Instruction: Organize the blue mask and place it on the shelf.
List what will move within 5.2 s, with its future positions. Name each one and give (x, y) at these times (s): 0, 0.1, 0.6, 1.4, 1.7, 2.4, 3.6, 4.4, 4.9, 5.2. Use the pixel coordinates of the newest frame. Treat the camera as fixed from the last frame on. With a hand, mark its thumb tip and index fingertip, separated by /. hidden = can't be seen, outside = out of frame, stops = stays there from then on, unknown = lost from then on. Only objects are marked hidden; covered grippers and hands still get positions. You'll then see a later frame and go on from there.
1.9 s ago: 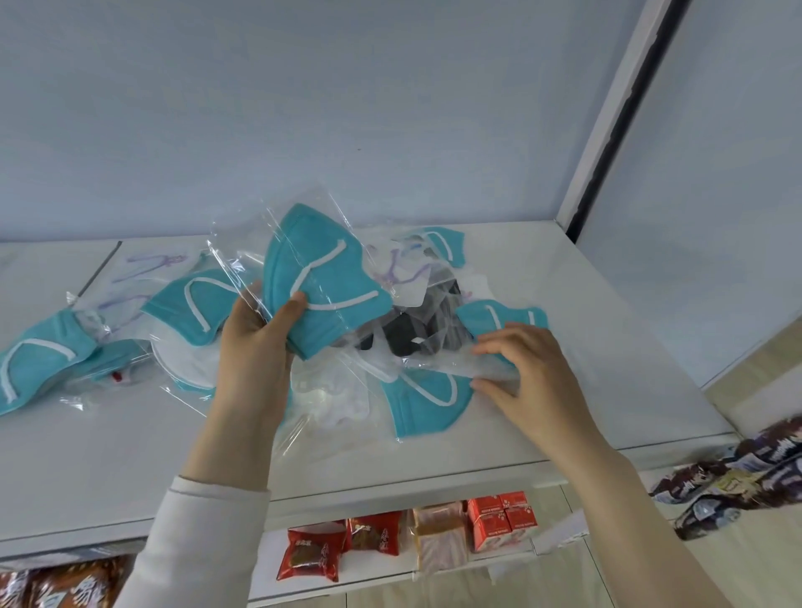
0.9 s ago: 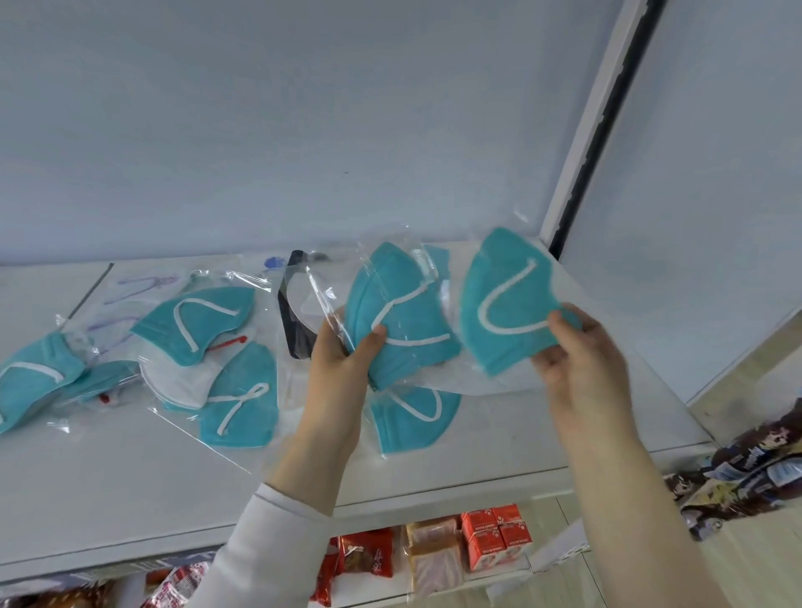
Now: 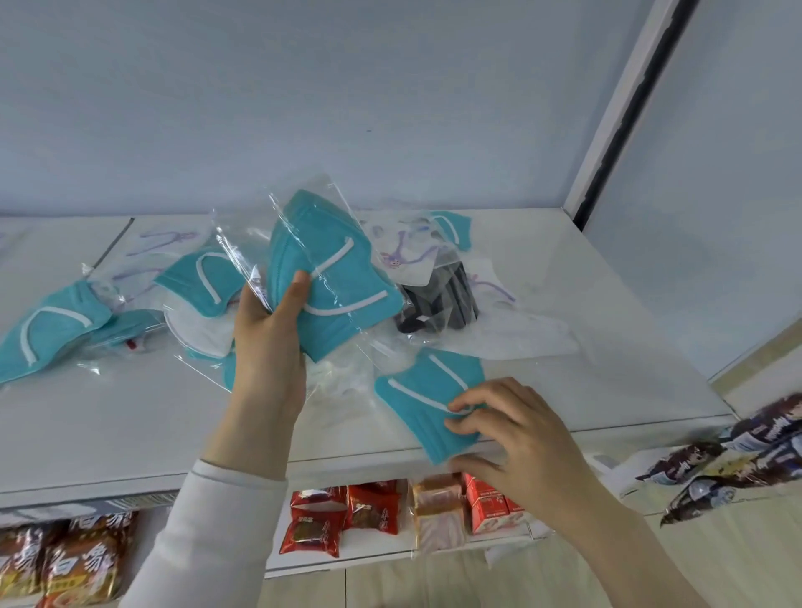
stack of teal masks in plastic wrappers: (328, 276) (333, 279) (364, 299) (381, 306) (407, 308) (290, 331) outside outside outside outside
wrapped teal mask: (430, 399) (435, 403) (459, 344) (450, 321) (462, 277) (322, 344) hidden hidden hidden hidden
wrapped teal mask: (203, 280) (203, 280) (203, 280) (203, 280) (203, 280) (203, 280) (8, 349) hidden hidden hidden
wrapped teal mask: (53, 330) (53, 330) (53, 330) (53, 330) (53, 330) (53, 330) hidden (3, 298) outside outside
left hand: (302, 270)/(295, 253) (308, 272)/(299, 256) (357, 297)/(357, 278) (384, 310)/(374, 289) (388, 301)/(376, 279) (264, 346)/(245, 304) outside outside outside outside
right hand: (446, 458)/(451, 420) (460, 445)/(460, 422) (515, 356)/(516, 357) (481, 329)/(505, 289) (490, 299)/(487, 270) (341, 328)/(350, 284) (1, 389)/outside outside outside (124, 384)/(147, 337)

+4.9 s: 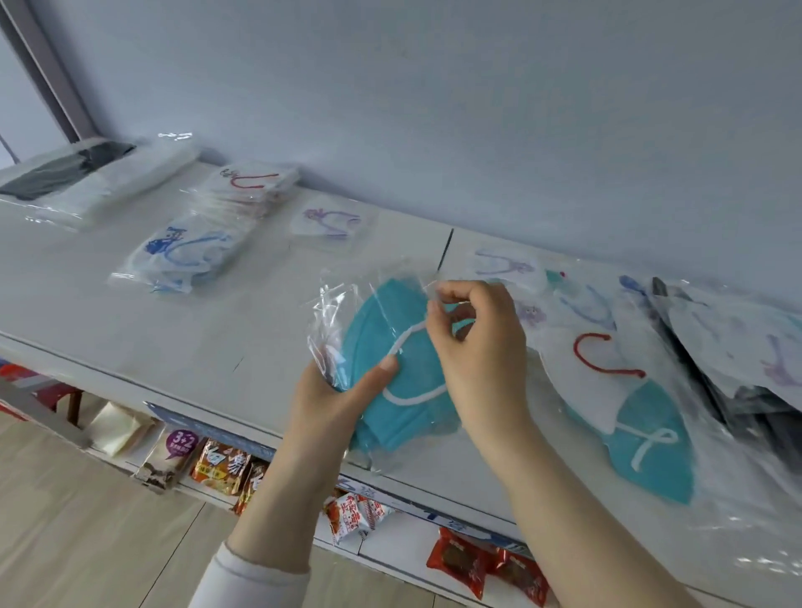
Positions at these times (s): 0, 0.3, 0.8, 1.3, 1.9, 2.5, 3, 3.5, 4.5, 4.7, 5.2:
stack of teal masks in plastic wrappers: (393, 366) (312, 331) (340, 335) (495, 358) (477, 350) (523, 383) (512, 366) (520, 355) (421, 350) (413, 358) (357, 316)
wrapped teal mask: (411, 361) (321, 327) (348, 332) (500, 356) (482, 345) (522, 378) (513, 365) hidden hidden hidden hidden
wrapped teal mask with crossed loop: (652, 441) (652, 441) (622, 418) (622, 450) (601, 445) (704, 426) (692, 427) (541, 359) (432, 368) (426, 377) (357, 321)
left hand: (388, 360)/(378, 341) (296, 317)/(289, 315) (325, 329)/(319, 323) (491, 349)/(475, 339) (475, 339)/(453, 324) (528, 376)/(505, 345) (527, 382)/(474, 330) (578, 430)/(507, 354) (425, 371)/(379, 320) (424, 373)/(376, 326) (332, 313)/(313, 292)
right hand: (432, 297)/(439, 286) (475, 403)/(501, 366) (565, 428)/(612, 372) (589, 499)/(614, 469) (665, 489)/(647, 463) (752, 339)/(757, 335) (717, 341)/(702, 355) (575, 322)/(578, 323) (440, 384)/(456, 331) (425, 378)/(450, 335) (366, 311)/(387, 291)

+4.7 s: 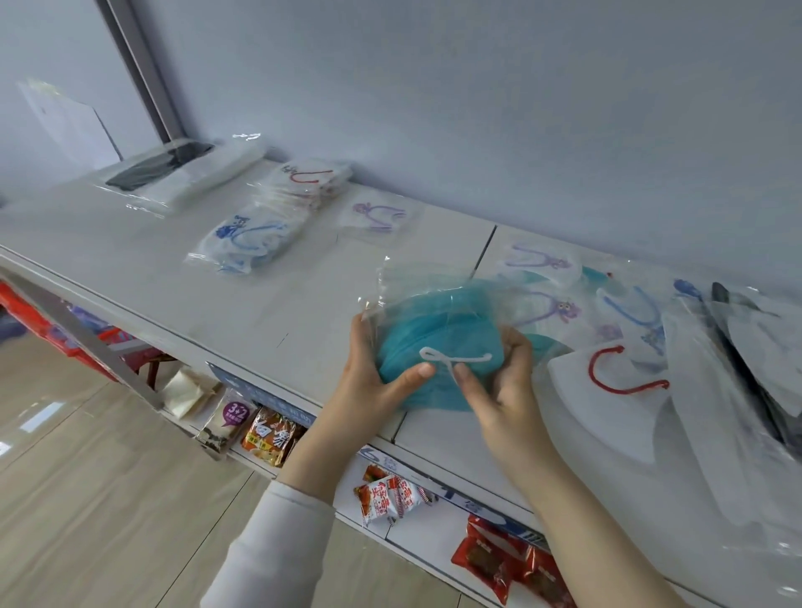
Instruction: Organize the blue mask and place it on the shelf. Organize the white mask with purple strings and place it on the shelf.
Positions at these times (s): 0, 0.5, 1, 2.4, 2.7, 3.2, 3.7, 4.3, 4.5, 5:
stack of teal masks in plastic wrappers: (439, 341) (386, 298) (329, 263) (325, 249) stops
wrapped teal mask with crossed loop: (449, 359) (392, 304) (335, 262) hidden hidden hidden hidden hidden hidden hidden
stack of white masks with purple strings: (548, 310) (548, 310) (548, 310) (548, 310) (548, 310) (542, 313) (531, 332) (525, 340) stops
left hand: (445, 354)/(405, 309) (365, 293)/(351, 275) (302, 252)/(300, 243) (516, 309)/(491, 260) (526, 327)/(515, 280) (530, 317)/(527, 289) (540, 334)/(539, 269) (544, 339)/(579, 280) (546, 340)/(584, 294) (545, 337)/(560, 307)
right hand: (448, 360)/(476, 322) (399, 295)/(420, 279) (345, 259)/(356, 265) (525, 361)/(593, 309) (546, 401)/(608, 340) (565, 305)/(597, 279) (574, 372)/(603, 336) (587, 401)/(608, 378) stops

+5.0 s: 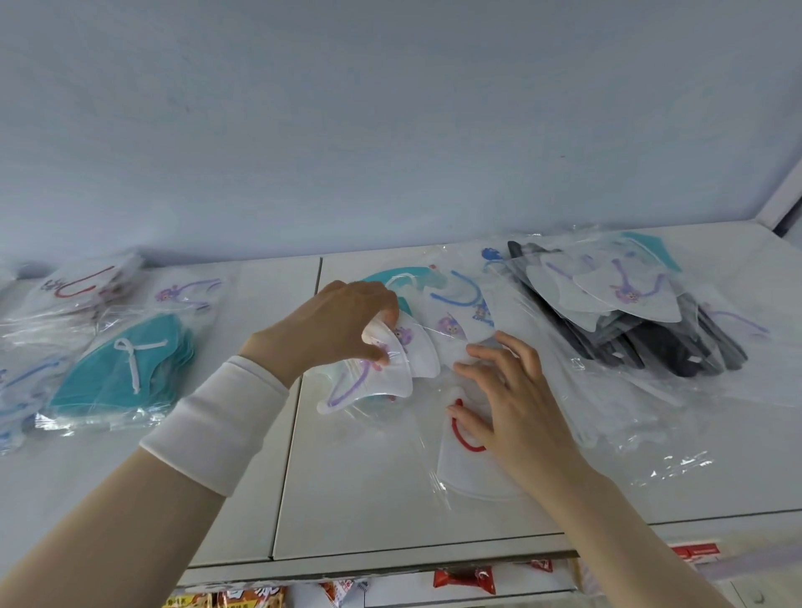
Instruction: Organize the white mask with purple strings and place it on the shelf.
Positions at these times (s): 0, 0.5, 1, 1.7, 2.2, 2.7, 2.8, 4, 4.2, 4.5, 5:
stack of white masks with purple strings: (378, 360) (359, 322) (486, 298) (595, 276) (504, 272) (494, 298) (502, 304) (589, 295) (599, 297) (483, 303) (554, 273)
white mask with purple strings: (449, 331) (449, 331) (448, 328) (447, 324) (376, 259) hidden hidden hidden hidden hidden hidden
white mask with purple strings: (637, 286) (637, 286) (637, 286) (637, 286) (637, 286) (637, 286) (637, 286) (628, 274) (612, 289) (487, 296) hidden
left hand: (395, 353)/(396, 319) (363, 321)/(360, 268) (453, 280)/(445, 297) (441, 293)/(420, 256) (335, 226)/(340, 200) (451, 295)/(461, 286) (488, 312)/(480, 292) (598, 298)/(585, 276) (612, 289)/(585, 279) (482, 300)/(467, 283) (553, 284)/(532, 261)
right hand: (450, 401)/(459, 369) (450, 401)/(459, 366) (507, 301)/(507, 300) (609, 283)/(612, 283) (528, 270)/(504, 260) (515, 298)/(522, 280) (523, 305)/(538, 285) (679, 306)/(650, 313) (670, 321)/(608, 304) (617, 323)/(599, 274) (664, 267)/(630, 259)

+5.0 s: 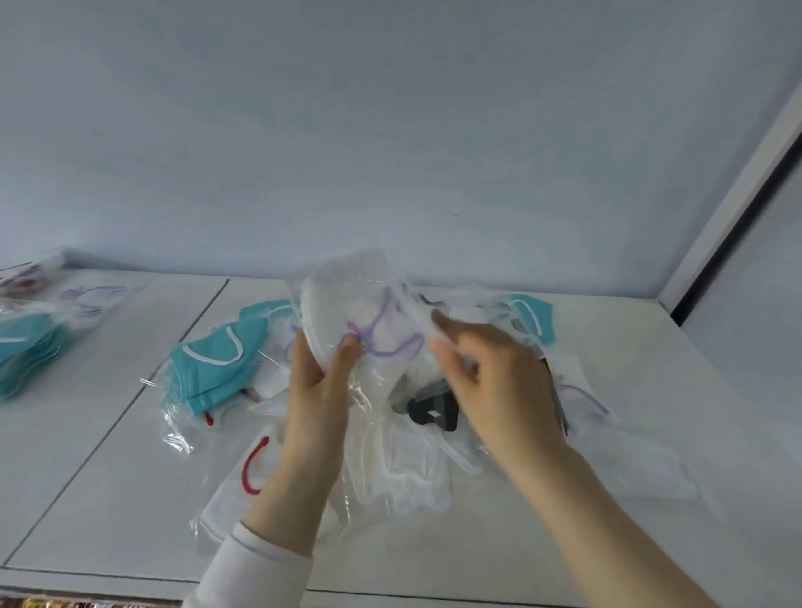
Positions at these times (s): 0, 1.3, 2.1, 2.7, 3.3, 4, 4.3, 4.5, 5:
stack of white masks with purple strings: (358, 323) (382, 340) (420, 358) (360, 381) (90, 563) outside outside outside outside
white mask with purple strings: (579, 395) (655, 325) (436, 368) hidden hidden hidden hidden hidden hidden
left hand: (355, 334)/(343, 309) (373, 334)/(373, 318) (411, 375)/(403, 337) (345, 393)/(331, 366) outside/(35, 577) outside unknown
right hand: (438, 332)/(435, 320) (681, 298)/(695, 289) (434, 364)/(457, 335) (376, 389)/(399, 346) (110, 561)/(139, 532) outside outside outside outside

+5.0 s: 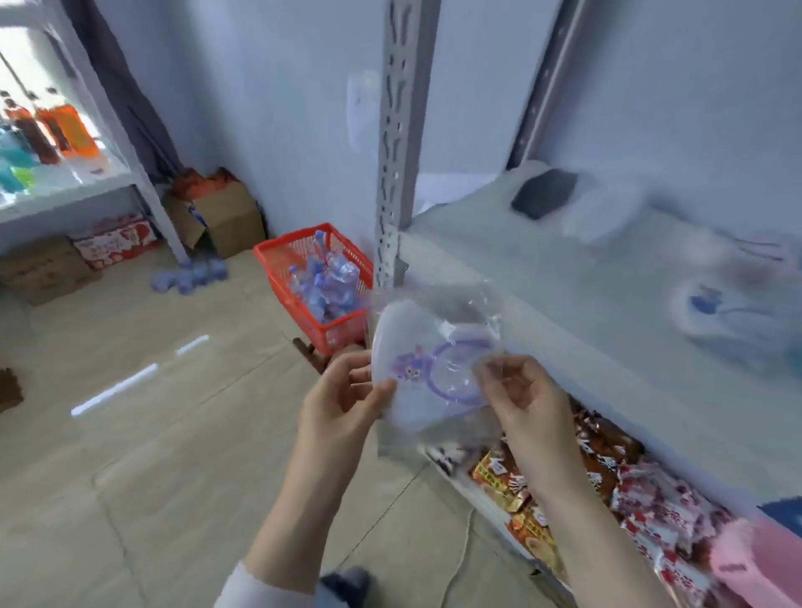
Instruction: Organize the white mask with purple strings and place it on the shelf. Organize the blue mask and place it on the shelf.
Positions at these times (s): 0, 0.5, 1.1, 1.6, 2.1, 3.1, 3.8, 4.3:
stack of white masks with purple strings: (432, 366) (710, 305) outside outside outside stops
left hand: (393, 381)/(393, 365) (645, 299)/(651, 289) outside outside outside outside outside outside
right hand: (477, 368)/(481, 371) (749, 335)/(760, 335) outside outside outside outside outside outside

